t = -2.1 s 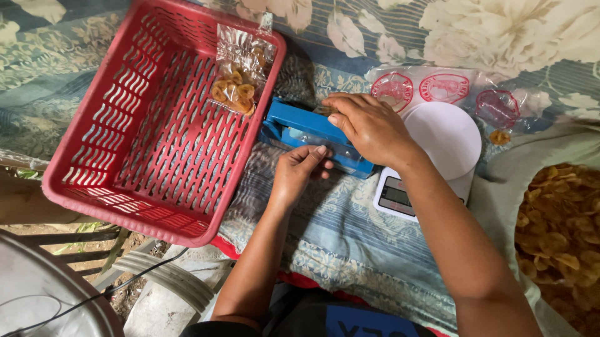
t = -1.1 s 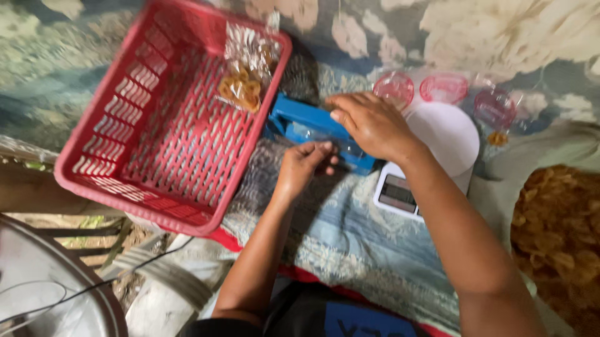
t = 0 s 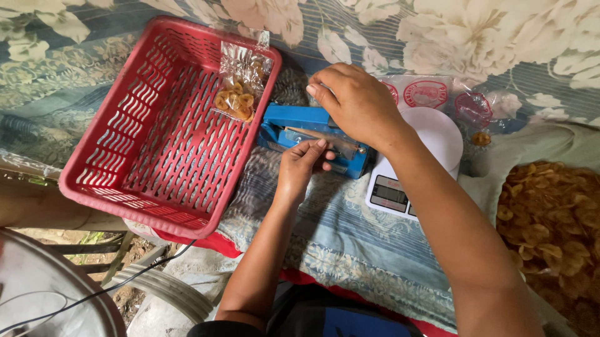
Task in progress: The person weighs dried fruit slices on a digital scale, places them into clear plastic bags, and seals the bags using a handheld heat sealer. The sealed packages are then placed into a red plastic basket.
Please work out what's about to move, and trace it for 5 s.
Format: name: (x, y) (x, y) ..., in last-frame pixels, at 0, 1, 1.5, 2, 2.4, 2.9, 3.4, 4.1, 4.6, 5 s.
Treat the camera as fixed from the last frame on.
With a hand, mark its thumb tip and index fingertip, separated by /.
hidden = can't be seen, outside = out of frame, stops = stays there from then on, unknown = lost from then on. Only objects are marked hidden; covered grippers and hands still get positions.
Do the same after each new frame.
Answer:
right hand: (312, 87)/(317, 86) (313, 104)/(317, 97) (317, 115)/(318, 109) (321, 118)/(321, 112) (322, 120)/(322, 114) (324, 123)/(320, 114) (326, 124)/(320, 112) (327, 123)/(321, 112) stops

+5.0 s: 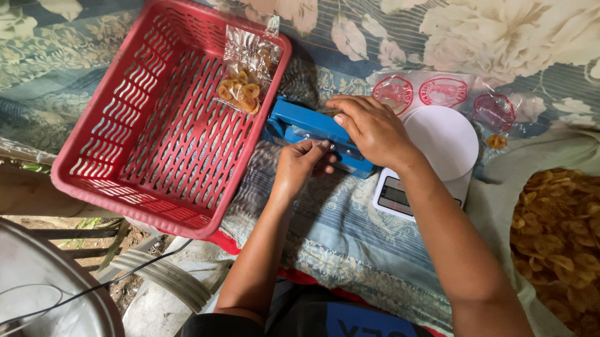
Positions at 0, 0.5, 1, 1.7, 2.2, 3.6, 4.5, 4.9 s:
clear bag of dried fruit slices: (329, 139) (328, 140) (327, 140) (329, 141) (338, 141) (484, 150) (439, 162) (441, 163)
left hand: (323, 141)/(330, 150) (323, 142)/(329, 151) (322, 143)/(330, 152) (322, 142)/(329, 149) (326, 140)/(333, 146) (461, 172)/(448, 120) (439, 166)/(446, 154) (436, 165)/(442, 154)
right hand: (339, 118)/(332, 105) (339, 118)/(332, 106) (339, 118)/(332, 106) (332, 91)/(334, 91) (377, 154)/(386, 115) (553, 149)/(541, 150) (457, 174)/(460, 162) (455, 175)/(457, 162)

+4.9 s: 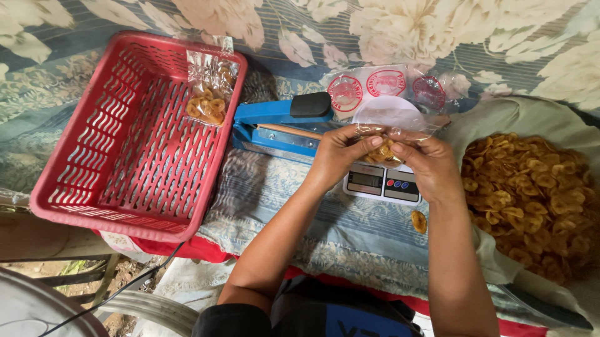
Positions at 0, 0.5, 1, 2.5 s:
clear bag of dried fruit slices: (386, 140) (338, 146) (170, 62) (202, 105)
left hand: (378, 140)/(382, 131) (326, 139)/(334, 132) (143, 48)/(152, 51) (417, 86)/(399, 69)
right hand: (398, 148)/(398, 136) (368, 147)/(361, 135) (348, 90)/(341, 83) (430, 79)/(436, 77)

